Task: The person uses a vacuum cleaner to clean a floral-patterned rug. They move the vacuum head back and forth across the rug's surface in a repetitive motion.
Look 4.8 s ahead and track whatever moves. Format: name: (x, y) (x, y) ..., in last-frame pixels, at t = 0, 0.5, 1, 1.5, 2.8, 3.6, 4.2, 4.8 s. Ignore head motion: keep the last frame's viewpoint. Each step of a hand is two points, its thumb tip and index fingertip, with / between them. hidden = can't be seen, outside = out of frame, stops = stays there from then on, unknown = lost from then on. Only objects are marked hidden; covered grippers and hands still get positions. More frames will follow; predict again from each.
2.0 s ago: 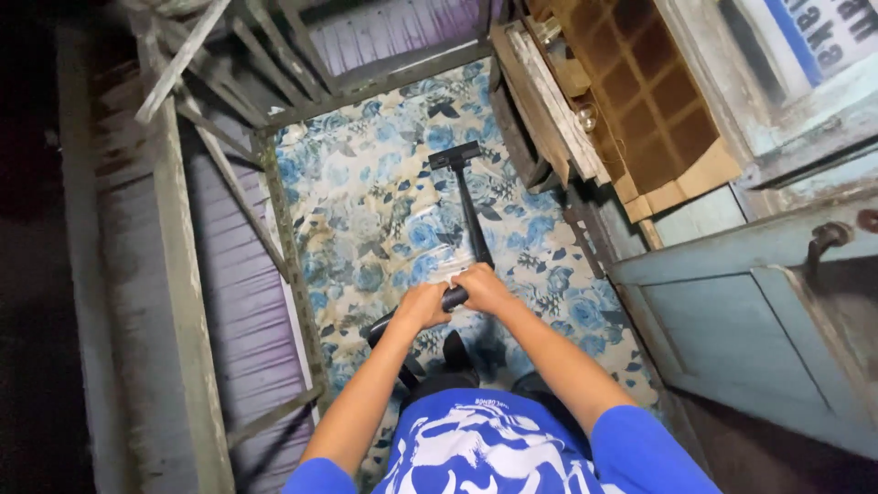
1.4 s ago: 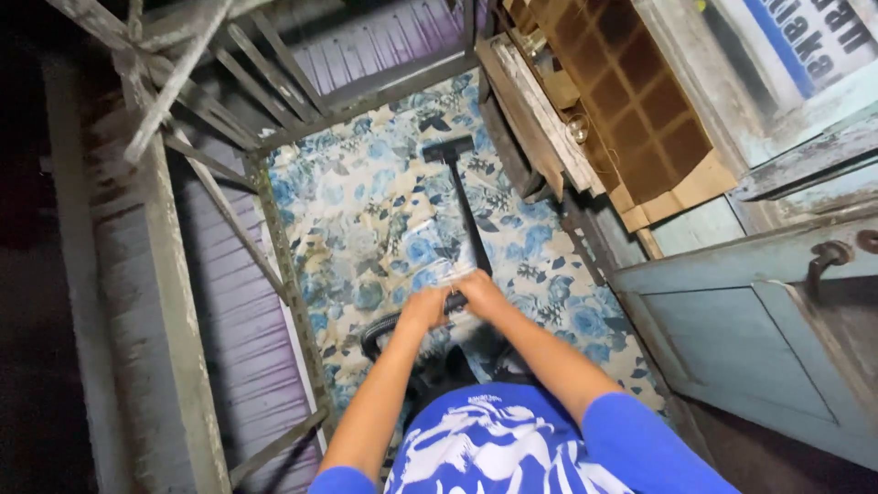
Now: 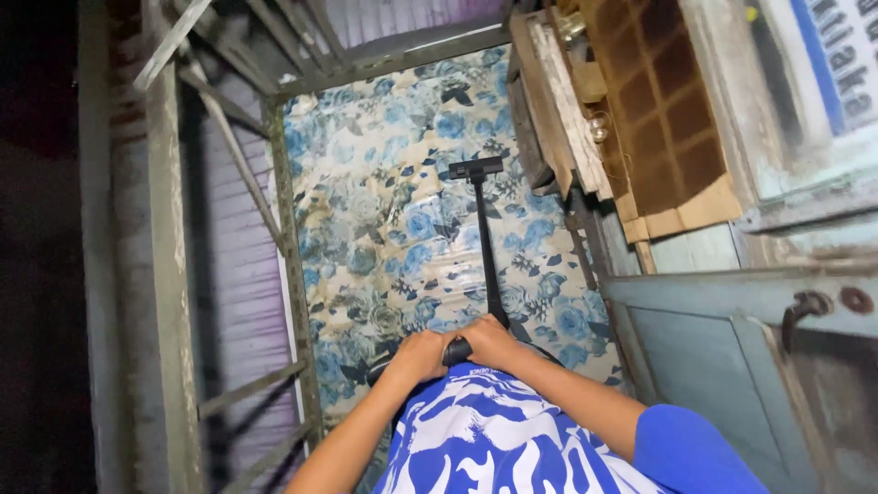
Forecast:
black vacuum cleaner wand with floor head and hose: (487, 250) (464, 265) (452, 290) (442, 343) (462, 305) (483, 369) (488, 384) (458, 432)
left hand: (446, 369)/(455, 337) (408, 370)/(424, 337) (387, 394)/(407, 361) (357, 457)/(387, 429) (397, 399)/(417, 368) (427, 489)/(445, 446) outside/(441, 463) outside
right hand: (468, 357)/(460, 345) (437, 357)/(430, 345) (417, 379)/(412, 362) (386, 436)/(383, 430) (424, 386)/(419, 368) (453, 461)/(448, 443) (451, 465)/(447, 446) outside

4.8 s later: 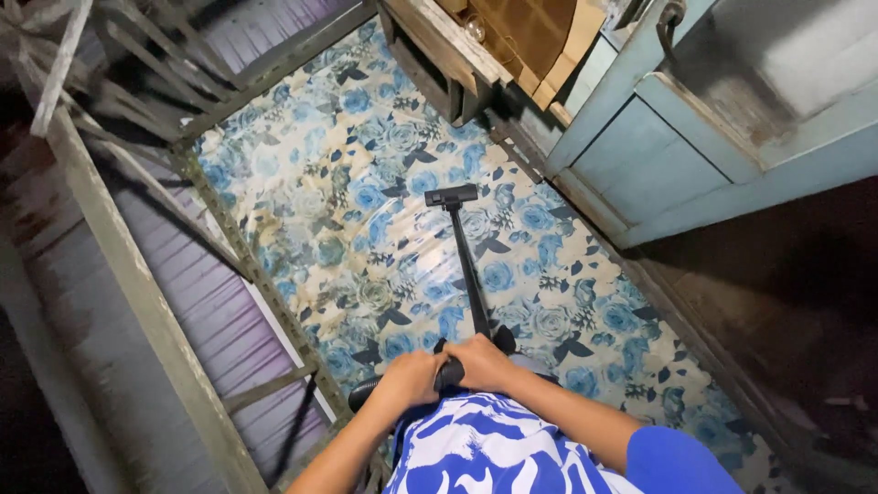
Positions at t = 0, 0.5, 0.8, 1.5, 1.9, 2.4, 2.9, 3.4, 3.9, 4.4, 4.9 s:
black vacuum cleaner wand with floor head and hose: (468, 270) (466, 247) (477, 267) (513, 258) (515, 218) (529, 240) (486, 213) (441, 182) (424, 164) (392, 100) (397, 91)
left hand: (432, 392)/(443, 363) (435, 354)/(440, 326) (444, 390)/(457, 357) (519, 393)/(512, 362) (563, 331)/(540, 310) (588, 361)/(560, 338) (533, 319)/(513, 296) (482, 282)/(468, 259) (465, 269)/(455, 240) (439, 188)/(427, 170) (443, 171)/(431, 171)
right hand: (450, 373)/(450, 366) (461, 334)/(450, 324) (468, 369)/(462, 361) (532, 365)/(523, 358) (560, 310)/(545, 302) (578, 339)/(563, 331) (535, 299)/(519, 295) (491, 267)/(481, 261) (472, 260)/(466, 253) (442, 172)/(436, 169) (449, 173)/(438, 171)

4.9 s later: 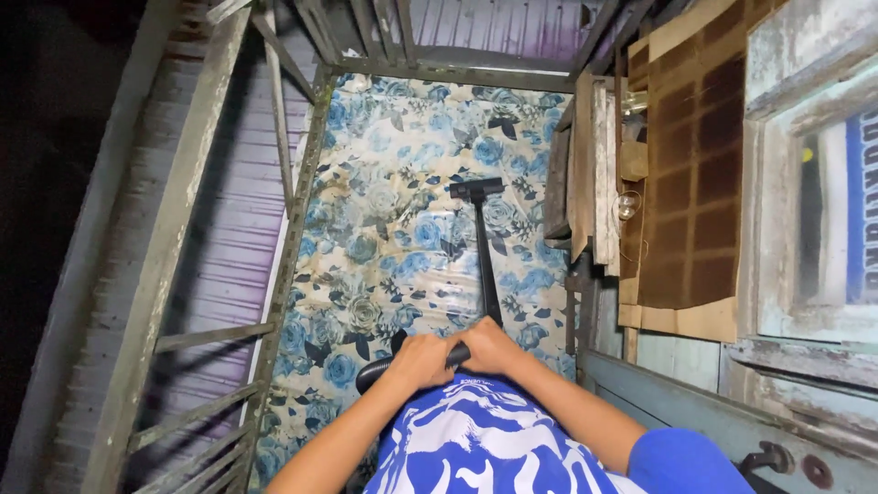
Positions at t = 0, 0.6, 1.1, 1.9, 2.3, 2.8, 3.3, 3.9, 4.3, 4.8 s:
black vacuum cleaner wand with floor head and hose: (484, 258) (446, 245) (438, 231) (446, 239) (438, 272) (455, 266) (430, 342) (442, 360) (430, 379) (429, 349)
left hand: (453, 370)/(448, 350) (382, 345)/(397, 321) (364, 313)/(384, 292) (370, 315)/(399, 293) (346, 351)/(374, 329) (374, 340)/(399, 317) (334, 436)/(368, 405) (355, 458)/(381, 425) (333, 475)/(362, 441) (329, 429)/(363, 400)
right hand: (460, 368)/(454, 355) (397, 346)/(397, 332) (377, 311)/(380, 300) (392, 313)/(396, 301) (362, 351)/(365, 339) (389, 338)/(394, 326) (353, 437)/(355, 421) (375, 449)/(376, 428) (354, 474)/(356, 455) (353, 423)/(357, 405)

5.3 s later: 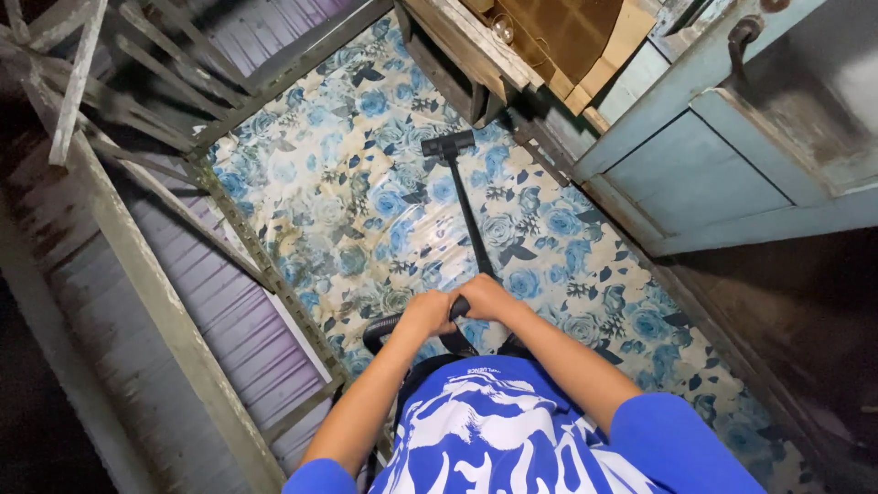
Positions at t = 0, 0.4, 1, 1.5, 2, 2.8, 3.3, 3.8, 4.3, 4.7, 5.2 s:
black vacuum cleaner wand with floor head and hose: (468, 214) (499, 251) (526, 237) (550, 273) (527, 258) (512, 249) (530, 268) (564, 274) (560, 246) (568, 275) (534, 242)
left hand: (453, 327)/(457, 295) (484, 376)/(487, 340) (532, 357)/(528, 319) (548, 409)/(545, 370) (513, 387)/(513, 349) (481, 370)/(486, 337) (524, 398)/(522, 355) (580, 421)/(558, 379) (602, 368)/(570, 343) (616, 405)/(587, 370) (580, 350)/(554, 330)
right hand: (467, 316)/(457, 304) (499, 366)/(492, 353) (540, 340)/(529, 330) (558, 389)/(553, 378) (523, 363)/(523, 357) (496, 354)/(503, 349) (534, 369)/(526, 360) (579, 378)/(568, 366) (585, 328)/(572, 322) (606, 366)/(590, 361) (568, 324)/(553, 319)

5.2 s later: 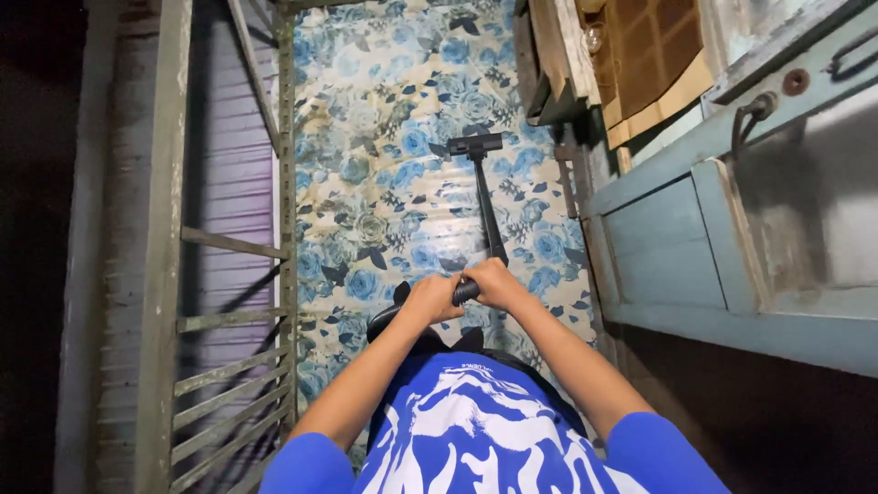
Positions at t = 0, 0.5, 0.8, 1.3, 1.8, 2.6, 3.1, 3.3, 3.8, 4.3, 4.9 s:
black vacuum cleaner wand with floor head and hose: (487, 206) (482, 222) (467, 169) (445, 139) (429, 101) (438, 25) (435, 43) (431, 17) (401, 48) (424, 18) (417, 45)
left hand: (463, 310)/(456, 285) (465, 338)/(461, 313) (456, 272)/(449, 250) (422, 241)/(421, 219) (396, 195)/(399, 183) (414, 116)/(417, 89) (402, 130)/(413, 107) (393, 98)/(407, 75) (328, 130)/(353, 118) (371, 92)/(390, 74) (350, 126)/(373, 108)
right hand: (476, 296)/(466, 282) (483, 326)/(472, 314) (472, 262)/(462, 251) (447, 244)/(431, 225) (428, 206)/(414, 192) (429, 114)/(423, 103) (421, 137)/(416, 126) (415, 109)/(409, 98) (352, 133)/(346, 127) (388, 99)/(389, 90) (370, 132)/(370, 121)

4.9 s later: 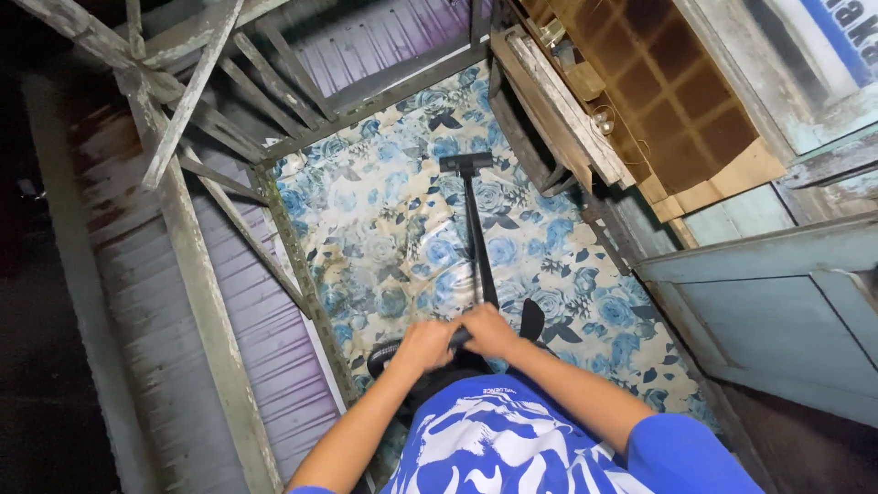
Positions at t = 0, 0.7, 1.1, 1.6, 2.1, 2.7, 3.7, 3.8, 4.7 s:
black vacuum cleaner wand with floor head and hose: (479, 237) (494, 273) (491, 225) (499, 273) (502, 246) (508, 243) (541, 271) (549, 289) (539, 275)
left hand: (446, 350)/(459, 319) (456, 393)/(466, 364) (464, 330)/(474, 300) (461, 397)/(461, 383) (481, 361)/(485, 330) (485, 354)/(492, 320) (532, 383)/(524, 356) (536, 404)/(532, 368) (529, 385)/(531, 349)
right hand: (465, 345)/(460, 332) (474, 381)/(473, 370) (480, 321)/(474, 306) (482, 386)/(471, 386) (497, 348)/(493, 332) (503, 347)/(495, 332) (544, 372)/(532, 359) (553, 391)/(540, 379) (535, 361)/(532, 345)

